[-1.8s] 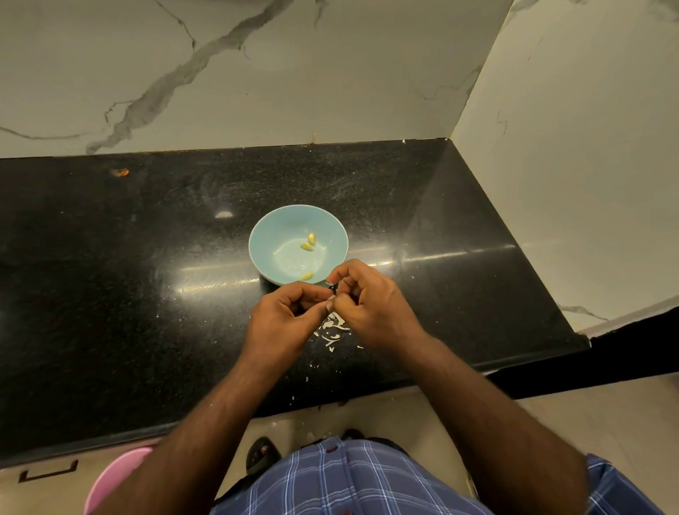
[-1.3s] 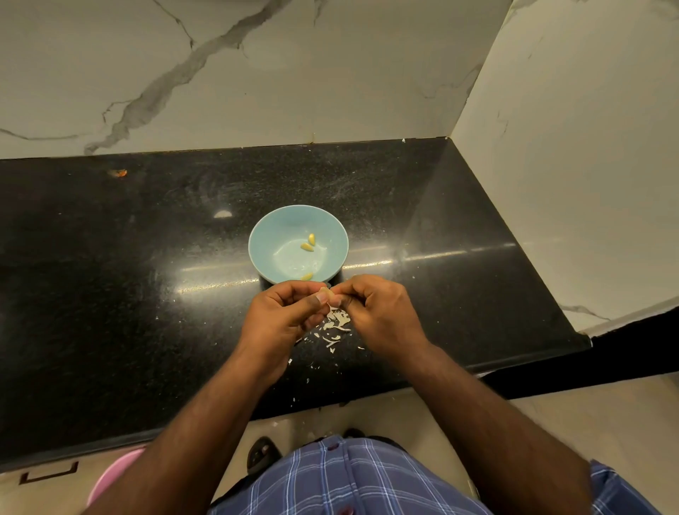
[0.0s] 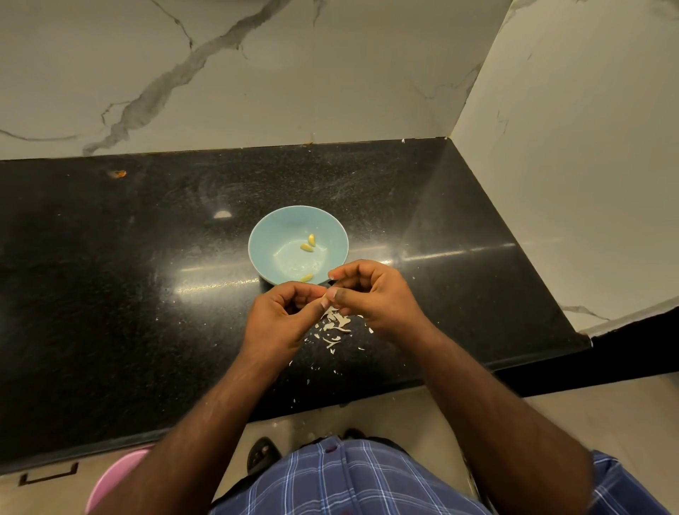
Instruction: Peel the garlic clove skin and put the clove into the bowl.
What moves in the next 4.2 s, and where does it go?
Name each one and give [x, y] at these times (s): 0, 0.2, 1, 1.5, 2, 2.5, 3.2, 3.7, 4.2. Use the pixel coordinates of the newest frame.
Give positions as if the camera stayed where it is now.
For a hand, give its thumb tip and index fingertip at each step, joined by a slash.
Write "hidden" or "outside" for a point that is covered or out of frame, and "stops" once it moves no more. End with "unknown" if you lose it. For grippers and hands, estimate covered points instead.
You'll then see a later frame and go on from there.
garlic clove: [327, 297] [328, 297] [321, 296] [320, 297] [318, 299] [315, 309] stops
left hand: [327, 299]/[325, 293] [326, 300]/[325, 293] [315, 299]/[319, 291] [317, 304]/[317, 291] stops
right hand: [331, 293]/[331, 277] [333, 293]/[329, 277] [329, 302]/[330, 308] [329, 303]/[324, 300] [329, 309]/[326, 290] [326, 309]/[327, 293] [328, 305]/[325, 292] [331, 299]/[326, 279] [329, 302]/[325, 284]

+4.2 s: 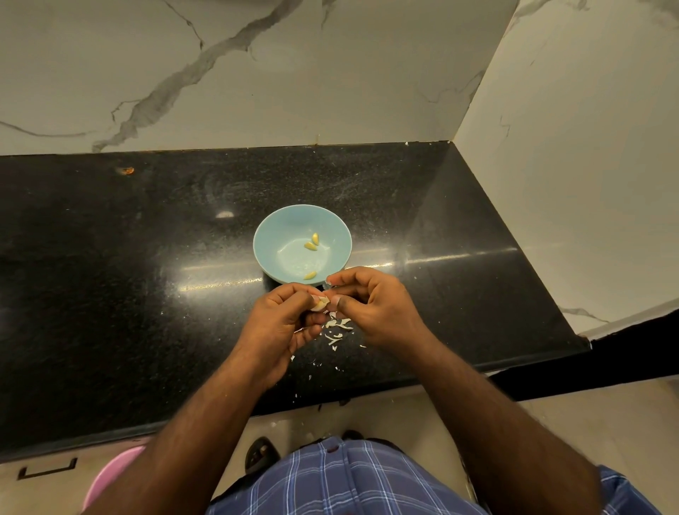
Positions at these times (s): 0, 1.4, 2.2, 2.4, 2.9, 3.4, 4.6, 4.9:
garlic clove: [320, 304] [314, 309] [325, 301] [313, 294] [318, 294] [329, 298] [328, 291] [328, 291]
left hand: [319, 301]/[326, 297] [315, 310]/[307, 303] [325, 304]/[322, 295] [311, 296]/[312, 287] [316, 299]/[322, 286] stops
right hand: [332, 298]/[329, 280] [328, 289]/[330, 274] [336, 293]/[334, 275] [339, 297]/[334, 277] [341, 293]/[339, 279] [328, 299]/[327, 264] [333, 295]/[338, 265] [337, 295]/[339, 268]

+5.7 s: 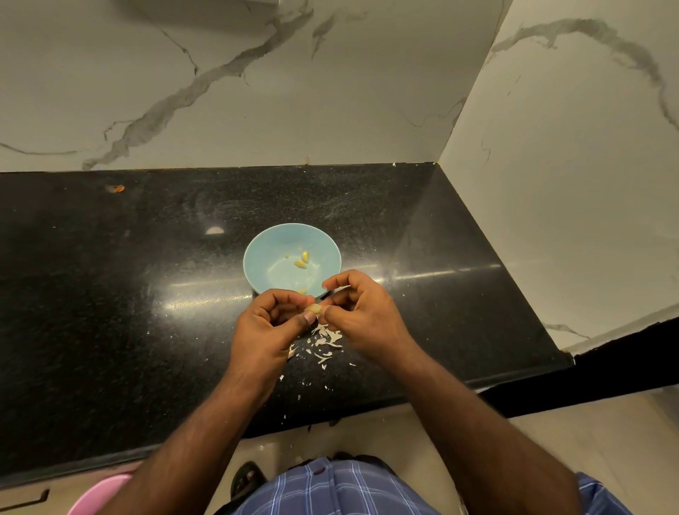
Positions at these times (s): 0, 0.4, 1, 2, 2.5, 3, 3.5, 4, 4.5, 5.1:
garlic clove: [314, 309] [315, 312] [315, 306] [317, 303] [316, 301] [317, 300] [315, 309] [311, 312] [298, 308] [283, 279]
left hand: [311, 318]/[306, 302] [317, 322]/[317, 301] [315, 307]/[319, 296] [313, 309]/[311, 295] [313, 304]/[306, 285] [314, 304]/[306, 278] [311, 313]/[305, 286] [312, 321]/[301, 288] [296, 316]/[286, 288] [282, 282]/[275, 271]
right hand: [322, 310]/[325, 288] [324, 309]/[323, 287] [329, 302]/[326, 283] [335, 299]/[331, 293] [323, 300]/[321, 276] [330, 292]/[324, 265] [329, 296]/[326, 276] [323, 308]/[320, 283] [342, 311]/[336, 302] [344, 307]/[333, 303]

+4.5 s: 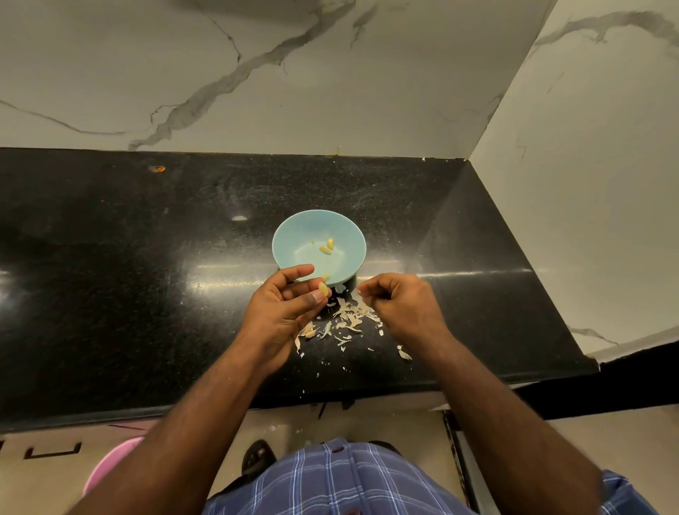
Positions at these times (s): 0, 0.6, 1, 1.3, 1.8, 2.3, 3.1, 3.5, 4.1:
garlic clove: [324, 289] [310, 261] stops
garlic clove: hidden hidden hidden hidden hidden hidden [305, 329] [291, 324] [309, 314]
left hand: [321, 296]/[313, 270] [310, 264]/[303, 253] [307, 279]/[310, 275] [307, 298]/[312, 292] [287, 314]/[296, 300] [285, 320]/[300, 305] [275, 324]/[281, 312] [274, 323]/[279, 313] [274, 314]/[284, 305]
right hand: [365, 295]/[359, 287] [367, 292]/[356, 288] [359, 305]/[368, 298] [359, 299]/[358, 286] [372, 303]/[371, 294] [395, 336]/[386, 322] [312, 317]/[309, 312] [290, 321]/[293, 319] [306, 313]/[303, 309]

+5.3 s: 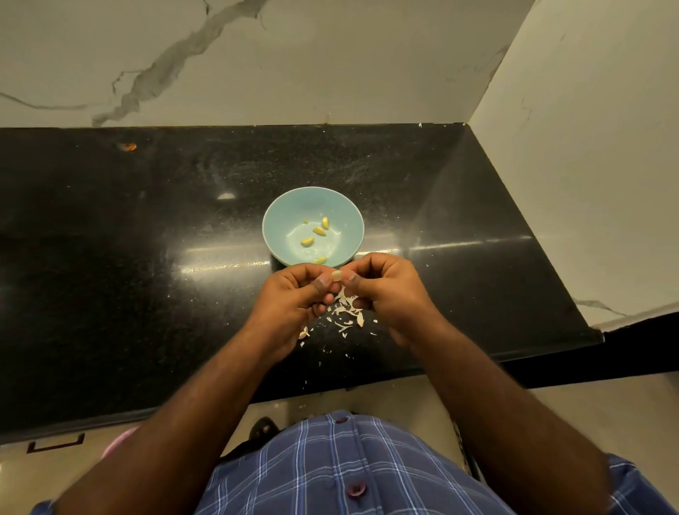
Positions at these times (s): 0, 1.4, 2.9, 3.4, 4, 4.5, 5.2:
left hand: [331, 278]/[339, 279] [346, 273]/[342, 270] [337, 280]/[339, 272] [335, 281]/[337, 273] [329, 280]/[337, 269] [329, 278]/[326, 263] [325, 277]/[326, 264]
right hand: [343, 276]/[343, 278] [340, 273]/[345, 269] [346, 270]/[343, 269] [350, 273]/[346, 258] [352, 278]/[347, 257] [344, 285]/[342, 265] [346, 279]/[344, 266]

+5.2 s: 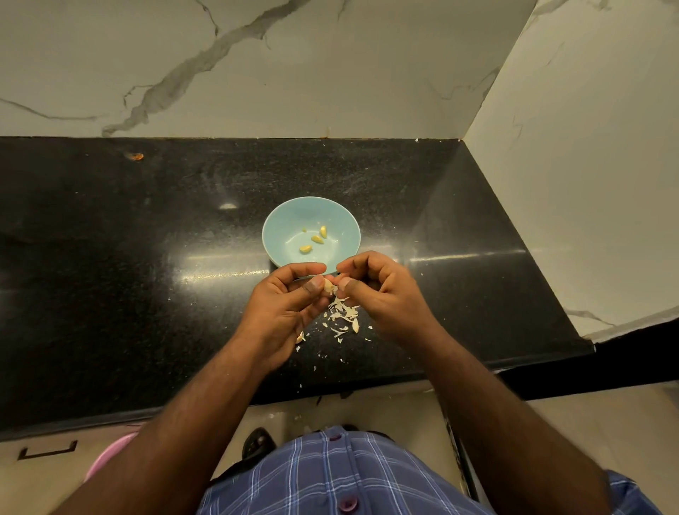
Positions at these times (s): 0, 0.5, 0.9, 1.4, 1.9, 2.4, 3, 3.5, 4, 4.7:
left hand: [321, 282]/[322, 269] [334, 296]/[331, 275] [323, 283]/[327, 273] [321, 289]/[323, 280] [330, 298]/[331, 282] [332, 291]/[336, 278] [332, 286]/[332, 278] [335, 283]/[336, 280] [331, 291]/[334, 282] [335, 300]/[336, 286]
right hand: [341, 284]/[339, 271] [339, 286]/[340, 268] [351, 288]/[347, 279] [355, 294]/[349, 286] [342, 290]/[339, 275] [343, 284]/[341, 265] [346, 277]/[342, 265] [338, 286]/[335, 281] [338, 292]/[338, 296] [345, 287]/[343, 273]

